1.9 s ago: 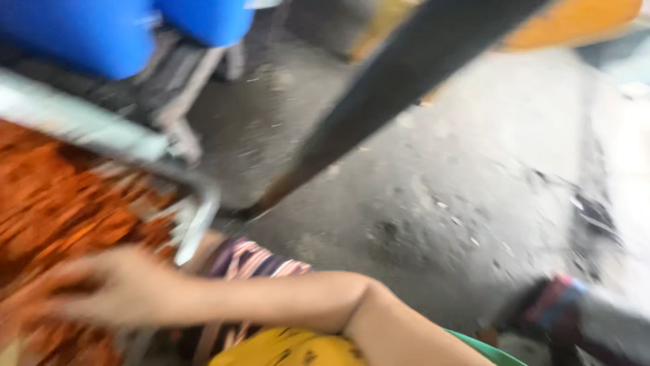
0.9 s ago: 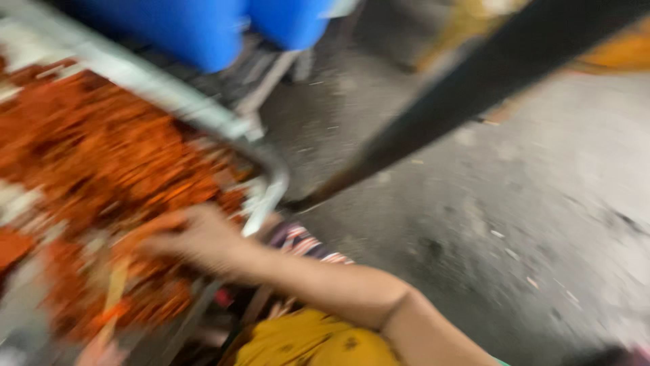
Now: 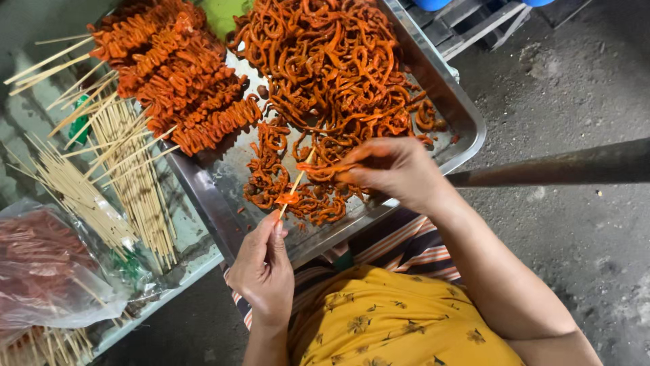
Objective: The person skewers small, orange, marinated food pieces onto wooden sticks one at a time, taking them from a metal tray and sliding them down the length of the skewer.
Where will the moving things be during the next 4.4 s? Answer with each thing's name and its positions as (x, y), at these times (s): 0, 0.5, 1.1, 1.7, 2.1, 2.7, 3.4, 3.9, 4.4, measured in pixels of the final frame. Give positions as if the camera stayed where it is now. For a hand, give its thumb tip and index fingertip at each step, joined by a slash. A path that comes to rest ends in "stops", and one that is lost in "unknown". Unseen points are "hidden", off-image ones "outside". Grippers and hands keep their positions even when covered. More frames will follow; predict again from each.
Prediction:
wooden skewer: (296, 185) (308, 189) (305, 190) (306, 192) (305, 189) (304, 186) (304, 188) (302, 191) (309, 183)
orange marinated food strip: (323, 171) (325, 166) (325, 164) (326, 166) (322, 167) (321, 161) (321, 165) (317, 168) (310, 174)
left hand: (276, 225)/(271, 214) (285, 229)/(278, 219) (286, 225)/(278, 216) (286, 225)/(279, 215) (285, 223)/(278, 212) (284, 223)/(276, 213) (281, 222)/(274, 215) (283, 223)/(274, 217) (290, 219)/(282, 210)
right hand: (349, 178)/(345, 165) (353, 143)/(346, 137) (348, 145)/(341, 139) (345, 151)/(340, 141) (339, 154)/(332, 141) (349, 143)/(336, 142) (346, 148)/(336, 146) (330, 150)/(312, 146) (329, 153)/(312, 155)

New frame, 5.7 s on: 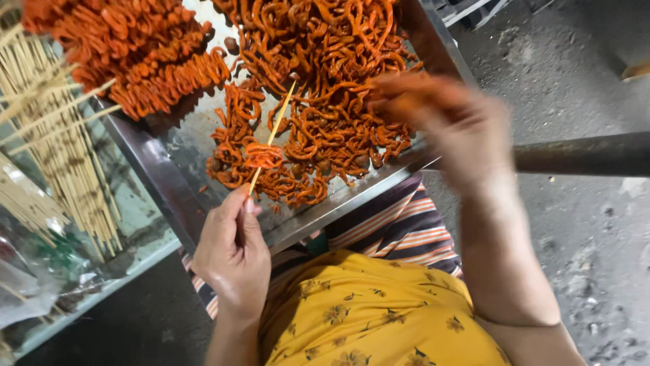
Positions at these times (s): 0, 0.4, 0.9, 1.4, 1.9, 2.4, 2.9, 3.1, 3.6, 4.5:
wooden skewer: (272, 136) (275, 142) (278, 142) (275, 143) (285, 151) (294, 156) (300, 159) (302, 161) (301, 165) (290, 171)
orange marinated food strip: (264, 153) (267, 158) (269, 156) (268, 159) (276, 165) (284, 171) (290, 173) (292, 174) hidden hidden
orange marinated food strip: hidden (418, 100) (414, 98) (336, 114) (344, 125) (346, 124) (345, 125) (344, 123) (337, 122) (322, 133)
left hand: (249, 204)/(243, 191) (252, 206)/(244, 193) (253, 206)/(245, 195) (252, 209)/(244, 195) (258, 211)/(250, 198) (265, 213)/(256, 200) (268, 213)/(259, 201) (269, 213)/(261, 201) (263, 216)/(257, 204) (254, 229)/(247, 217)
right hand: (398, 107)/(390, 86) (414, 116)/(417, 102) (408, 109)/(417, 96) (353, 119)/(358, 111) (360, 112)/(359, 109) (359, 112)/(348, 106) (353, 116)/(340, 107) (355, 114)/(345, 106) (348, 120)/(342, 114) (346, 123)/(329, 111)

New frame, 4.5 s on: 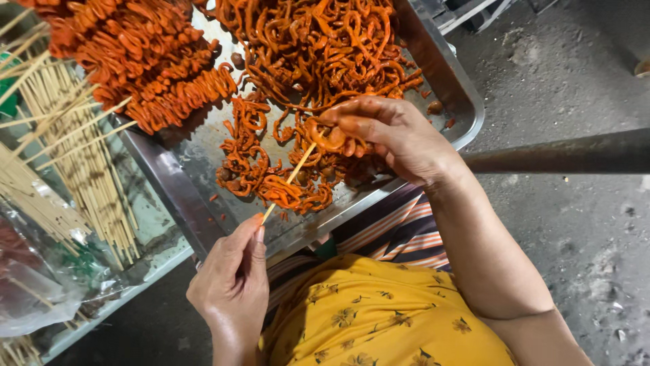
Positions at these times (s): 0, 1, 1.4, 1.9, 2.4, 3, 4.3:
wooden skewer: (295, 173) (305, 174) (303, 175) (299, 175) (299, 176) (290, 175) (327, 143)
orange marinated food strip: (325, 135) (336, 132) (333, 135) (328, 135) (327, 136) (319, 134) (316, 159)
left hand: (259, 229)/(253, 218) (269, 225)/(263, 213) (266, 224)/(261, 211) (269, 225)/(263, 213) (268, 223)/(260, 211) (262, 223)/(255, 211) (290, 201)/(283, 189)
right hand: (348, 125)/(332, 114) (350, 120)/(344, 104) (342, 126)/(338, 111) (338, 130)/(329, 112) (344, 126)/(340, 115) (338, 132)/(334, 121) (334, 149)/(328, 136)

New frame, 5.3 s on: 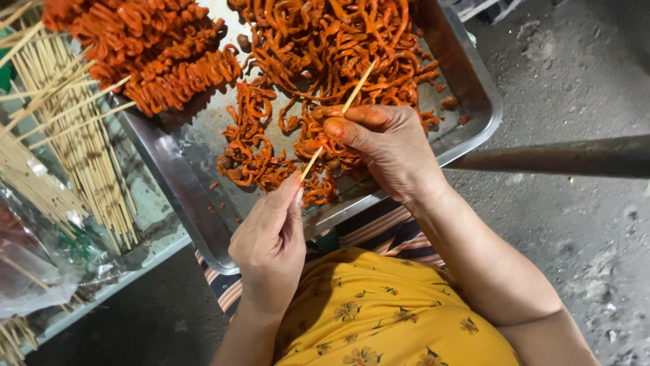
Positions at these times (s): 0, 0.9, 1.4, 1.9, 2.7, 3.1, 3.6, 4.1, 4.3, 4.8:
wooden skewer: (336, 122) (312, 120) (291, 118) (284, 119) (231, 120) (244, 114) (244, 116) (251, 120) (295, 129) (323, 143)
orange marinated food strip: (327, 137) (299, 150) (280, 151) (273, 152) (232, 160) hidden hidden hidden hidden hidden
orange marinated food strip: hidden hidden hidden hidden hidden hidden hidden (368, 132) (379, 120) (374, 105)
left hand: (299, 191)/(293, 174) (280, 190)/(273, 178) (269, 193)/(263, 179) (262, 198)/(256, 183) (233, 207)/(225, 191) (238, 207)/(229, 192) (239, 209)/(230, 192) (243, 207)/(236, 191) (257, 203)/(252, 192) (278, 201)/(270, 189)
right hand: (335, 129)/(327, 117) (458, 90)/(457, 73) (422, 124)/(426, 100) (400, 126)/(395, 104) (374, 127)/(369, 110) (332, 116)/(312, 104) (325, 109)/(329, 96) (372, 141)/(361, 118) (380, 126)/(374, 108) (386, 94)/(379, 86)

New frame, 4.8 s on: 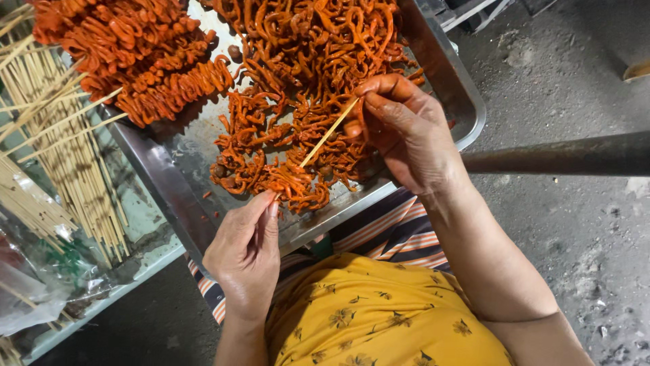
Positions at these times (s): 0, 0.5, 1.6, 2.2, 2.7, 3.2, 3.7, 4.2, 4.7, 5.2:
wooden skewer: (317, 147) (319, 154) (311, 155) (311, 153) (312, 159) (307, 154) (309, 154) (307, 157) (308, 157) (293, 157)
orange marinated food strip: (365, 110) (363, 106) (350, 106) (348, 107) (349, 117) (342, 106) (344, 108) (345, 110) (345, 111) (333, 109)
right hand: (376, 98)/(369, 91) (375, 95)/(370, 87) (371, 103)/(360, 83) (366, 110)/(363, 96) (366, 115)/(360, 100) (380, 92)/(366, 96) (371, 101)/(362, 89) (374, 108)/(366, 94) (366, 105)/(365, 96) (352, 110)/(345, 98)

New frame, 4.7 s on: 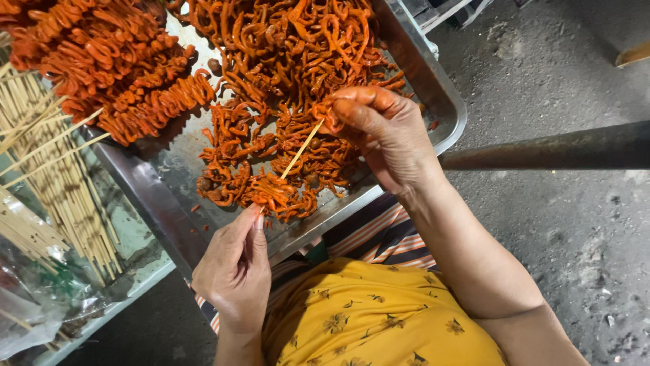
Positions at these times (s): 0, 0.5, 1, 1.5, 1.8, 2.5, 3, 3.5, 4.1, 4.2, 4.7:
wooden skewer: (292, 163) (280, 164) (249, 153) hidden hidden hidden (312, 131) (290, 138) (289, 142) (284, 143) (207, 142)
orange marinated food strip: (327, 115) (314, 114) (305, 99) hidden hidden hidden (304, 135) (277, 160) (278, 159) (269, 161) (205, 166)
left hand: (258, 216)/(250, 205) (250, 213)/(244, 208) (220, 201)/(215, 191) (311, 139)/(307, 127) (359, 126)/(355, 115) (360, 136)/(356, 127) (269, 190)/(264, 180) (261, 199)/(251, 190) (256, 203)/(248, 194) (246, 205)/(240, 195) (195, 219)/(188, 208)
right hand: (348, 108)/(346, 99) (334, 114)/(326, 102) (327, 104)/(319, 90) (306, 106)/(303, 102) (276, 111)/(275, 118) (260, 115)/(256, 113) (313, 131)/(300, 131) (316, 112)/(286, 101) (281, 171)/(271, 152) (286, 169)/(274, 138) (336, 137)/(325, 121)

